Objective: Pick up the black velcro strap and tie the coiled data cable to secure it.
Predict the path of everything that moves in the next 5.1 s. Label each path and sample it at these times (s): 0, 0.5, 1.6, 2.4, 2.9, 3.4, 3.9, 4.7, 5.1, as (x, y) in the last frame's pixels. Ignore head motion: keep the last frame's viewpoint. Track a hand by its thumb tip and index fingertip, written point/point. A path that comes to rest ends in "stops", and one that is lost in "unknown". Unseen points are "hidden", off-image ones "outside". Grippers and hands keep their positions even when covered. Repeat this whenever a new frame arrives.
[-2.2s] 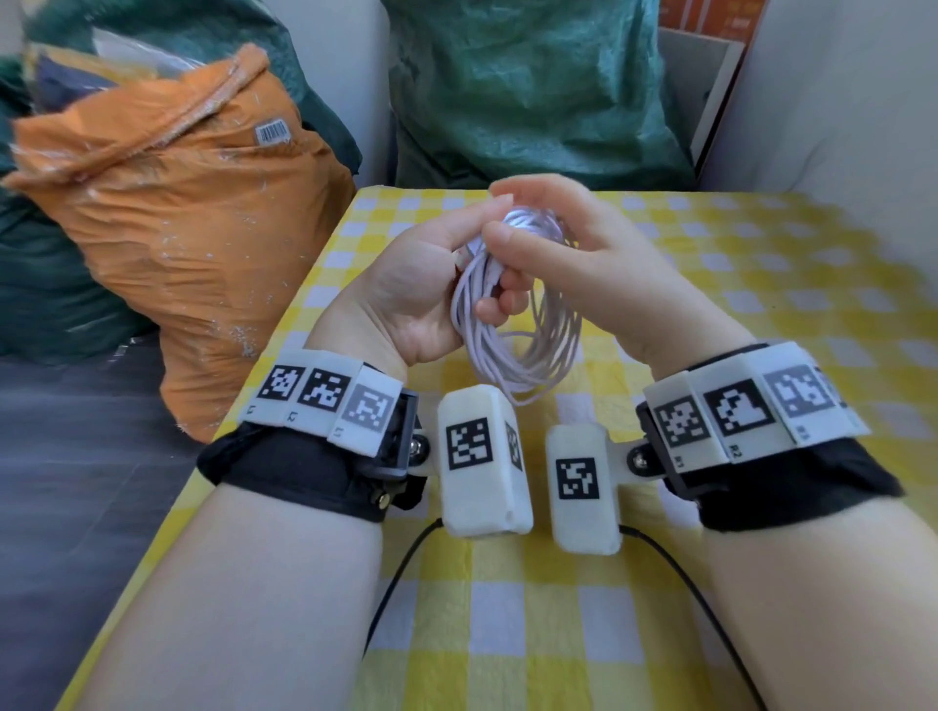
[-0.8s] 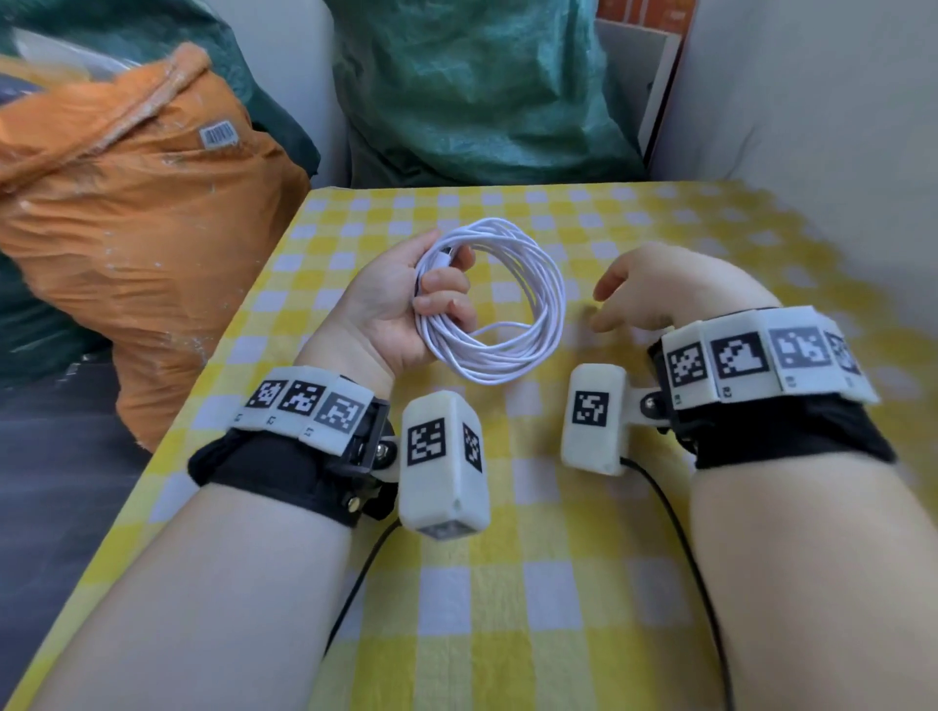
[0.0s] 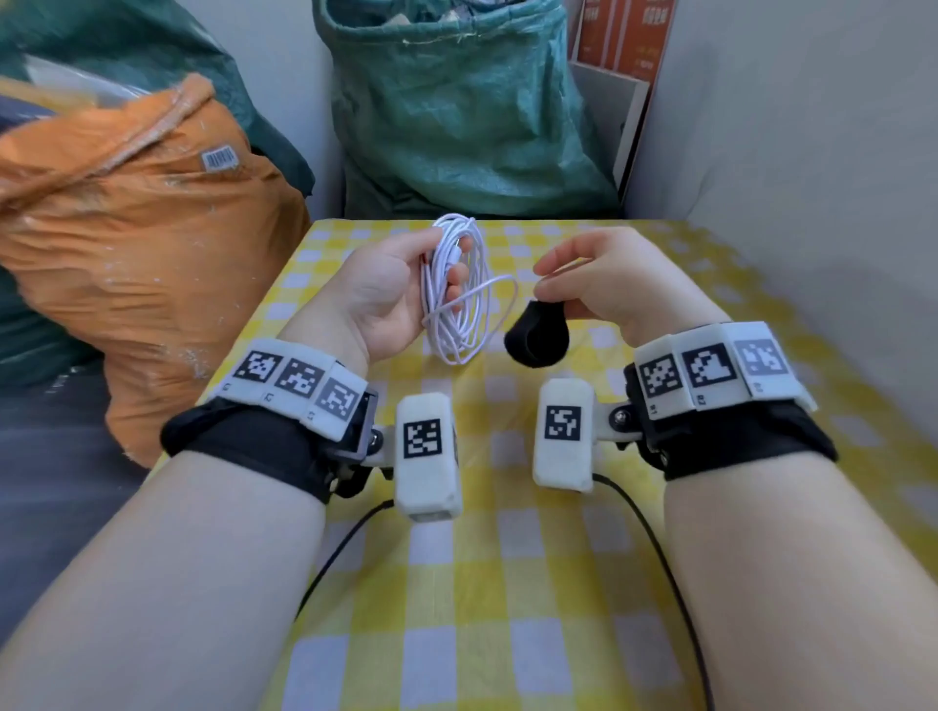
coiled white data cable: (457, 290) (413, 350) (390, 424) (368, 407) (391, 402) (411, 393) (373, 391) (371, 390) (389, 418)
black velcro strap: (536, 333) (486, 360) (485, 468) (481, 477) (477, 491) (477, 487) (468, 468) (452, 352) (426, 370)
left hand: (441, 232)/(472, 247) (407, 293)/(428, 300) (362, 332)/(393, 368) (327, 340)/(339, 363) (354, 354)/(372, 366) (338, 309)/(378, 338) (287, 322)/(316, 346) (298, 299)/(329, 313) (359, 327)/(373, 329)
right hand: (536, 297)/(538, 279) (488, 311)/(482, 293) (424, 409)/(403, 371) (418, 372)/(437, 416) (417, 345)/(401, 360) (440, 346)/(424, 366) (408, 389)/(456, 410) (454, 342)/(458, 311) (413, 354)/(409, 354)

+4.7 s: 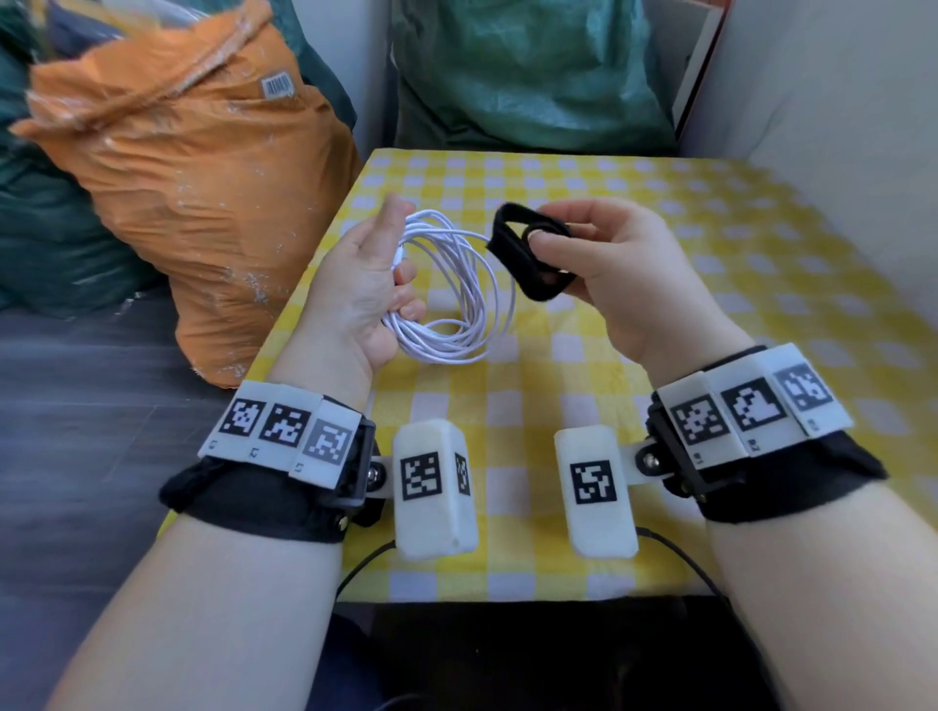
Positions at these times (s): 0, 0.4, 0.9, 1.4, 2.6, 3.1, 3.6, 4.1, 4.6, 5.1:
coiled white data cable: (450, 287) (469, 308) (481, 307) (485, 325) (478, 315) (462, 297) (447, 283) (455, 304) (447, 281) (398, 281)
black velcro strap: (528, 252) (508, 262) (532, 240) (516, 265) (497, 277) (489, 258) (480, 237) (490, 293) (488, 250) (533, 221)
left hand: (395, 197)/(416, 216) (448, 225)/(461, 226) (479, 250)/(475, 241) (485, 229)/(478, 251) (480, 240)/(480, 239) (434, 249)/(439, 236) (399, 232)/(382, 228) (426, 247)/(425, 234) (402, 221)/(387, 217) (342, 232)/(331, 226)
right hand: (531, 242)/(536, 215) (497, 248)/(495, 246) (521, 237)/(511, 235) (509, 259)/(513, 266) (487, 224)/(492, 269) (505, 224)/(531, 262) (498, 221)/(457, 224) (446, 250)/(466, 299) (475, 240)/(499, 267) (569, 151)/(563, 204)

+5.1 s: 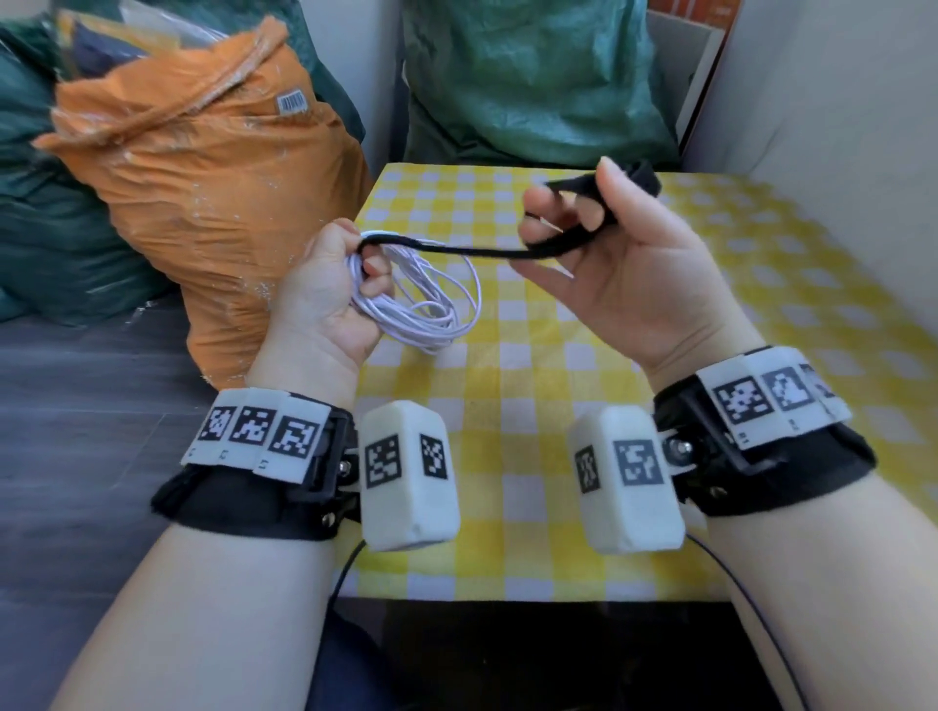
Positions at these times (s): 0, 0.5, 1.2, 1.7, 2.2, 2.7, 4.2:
coiled white data cable: (416, 292) (445, 297) (468, 338) (485, 345) (505, 354) (514, 358) (506, 353)
black velcro strap: (550, 235) (563, 325) (549, 342) (546, 288) (486, 274) (497, 276) (508, 299)
left hand: (363, 244)/(354, 239) (422, 234)/(420, 223) (525, 298)/(503, 266) (509, 293)/(507, 281) (495, 283)/(510, 275) (506, 262)/(524, 266) (514, 281)/(517, 250)
right hand: (585, 169)/(582, 219) (537, 249)/(543, 248) (492, 320)/(518, 282) (555, 253)/(555, 254) (507, 249)/(485, 258) (503, 267)/(516, 299) (475, 296)/(491, 283)

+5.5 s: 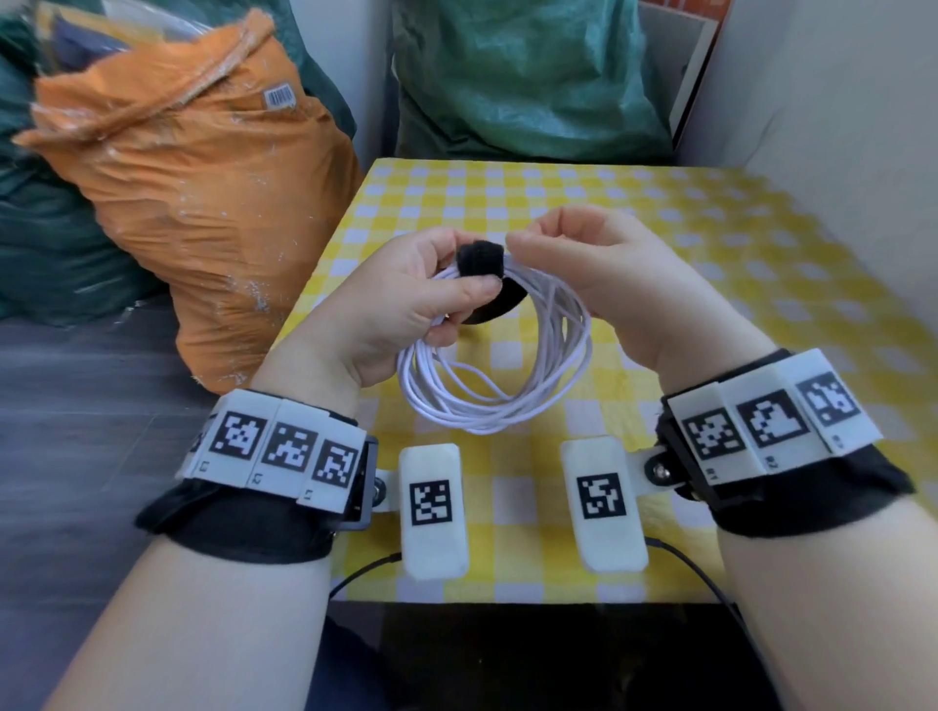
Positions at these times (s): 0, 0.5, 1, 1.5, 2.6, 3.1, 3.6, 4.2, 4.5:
coiled white data cable: (495, 342) (489, 329) (487, 329) (485, 327) (501, 361) (479, 333) (486, 335) (492, 348) (491, 352)
black velcro strap: (487, 276) (474, 276) (477, 285) (480, 274) (496, 274) (464, 272) (476, 281) (478, 259) (496, 233)
left hand: (498, 288)/(505, 262) (481, 269)/(491, 258) (481, 268)/(487, 263) (471, 259)/(481, 255) (511, 311)/(527, 257) (478, 275)/(481, 257) (490, 260)/(496, 262) (486, 245)/(508, 261) (498, 242)/(513, 264)
right hand: (503, 243)/(520, 260) (502, 292)/(482, 272) (497, 284)/(495, 329) (486, 273)/(511, 297) (512, 270)/(538, 304) (490, 264)/(510, 259) (498, 314)/(493, 276) (485, 286)/(489, 281) (503, 247)/(506, 254)

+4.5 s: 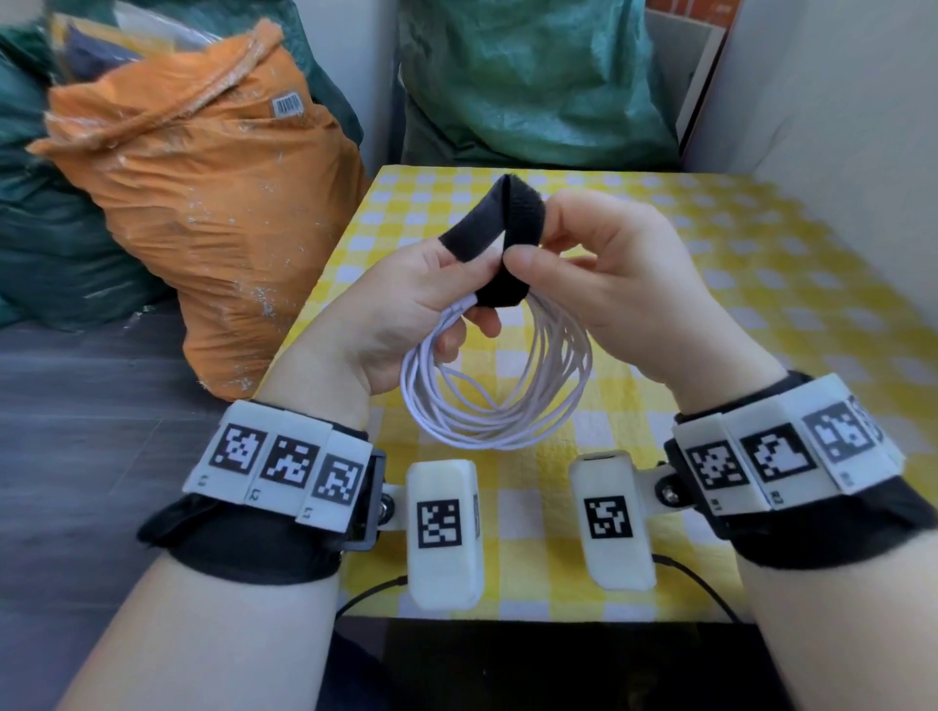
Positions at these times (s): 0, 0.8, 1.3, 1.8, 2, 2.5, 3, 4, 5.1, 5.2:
coiled white data cable: (497, 362) (499, 372) (500, 349) (508, 358) (509, 363) (513, 363) (512, 352) (495, 360) (520, 359) (519, 358)
black velcro strap: (503, 242) (521, 290) (502, 263) (517, 276) (518, 285) (510, 300) (515, 295) (503, 294) (530, 282) (525, 281)
left hand: (505, 251)/(520, 273) (532, 302)/(504, 175) (527, 264)/(508, 260) (527, 268)/(519, 262) (529, 274)/(526, 273) (523, 276)/(519, 275) (513, 259)/(512, 261) (491, 270)/(481, 286) (507, 262)/(494, 257) (506, 257)/(493, 260)
right hand: (510, 256)/(512, 264) (521, 255)/(542, 292) (500, 231)/(481, 276) (494, 303)/(502, 288) (496, 310)/(507, 295) (508, 323)/(511, 287) (524, 314)/(539, 271) (500, 333)/(506, 315) (529, 243)/(509, 282) (520, 258)/(502, 291)

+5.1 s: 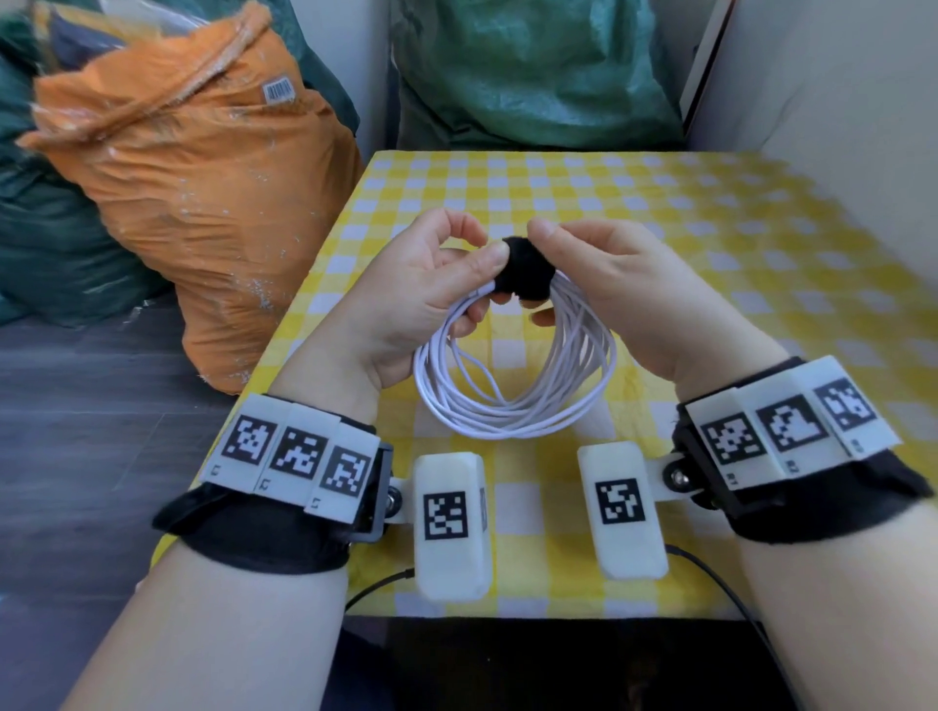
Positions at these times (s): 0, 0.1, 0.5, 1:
coiled white data cable: (514, 349) (513, 348) (536, 312) (527, 243)
black velcro strap: (523, 268) (518, 267) (565, 243) (545, 190)
left hand: (499, 247)/(486, 242) (498, 243)/(484, 245) (500, 273)/(497, 274) (473, 247)/(484, 242)
right hand: (521, 227)/(503, 269) (512, 242)/(494, 278) (558, 215)/(536, 253) (567, 226)/(576, 213)

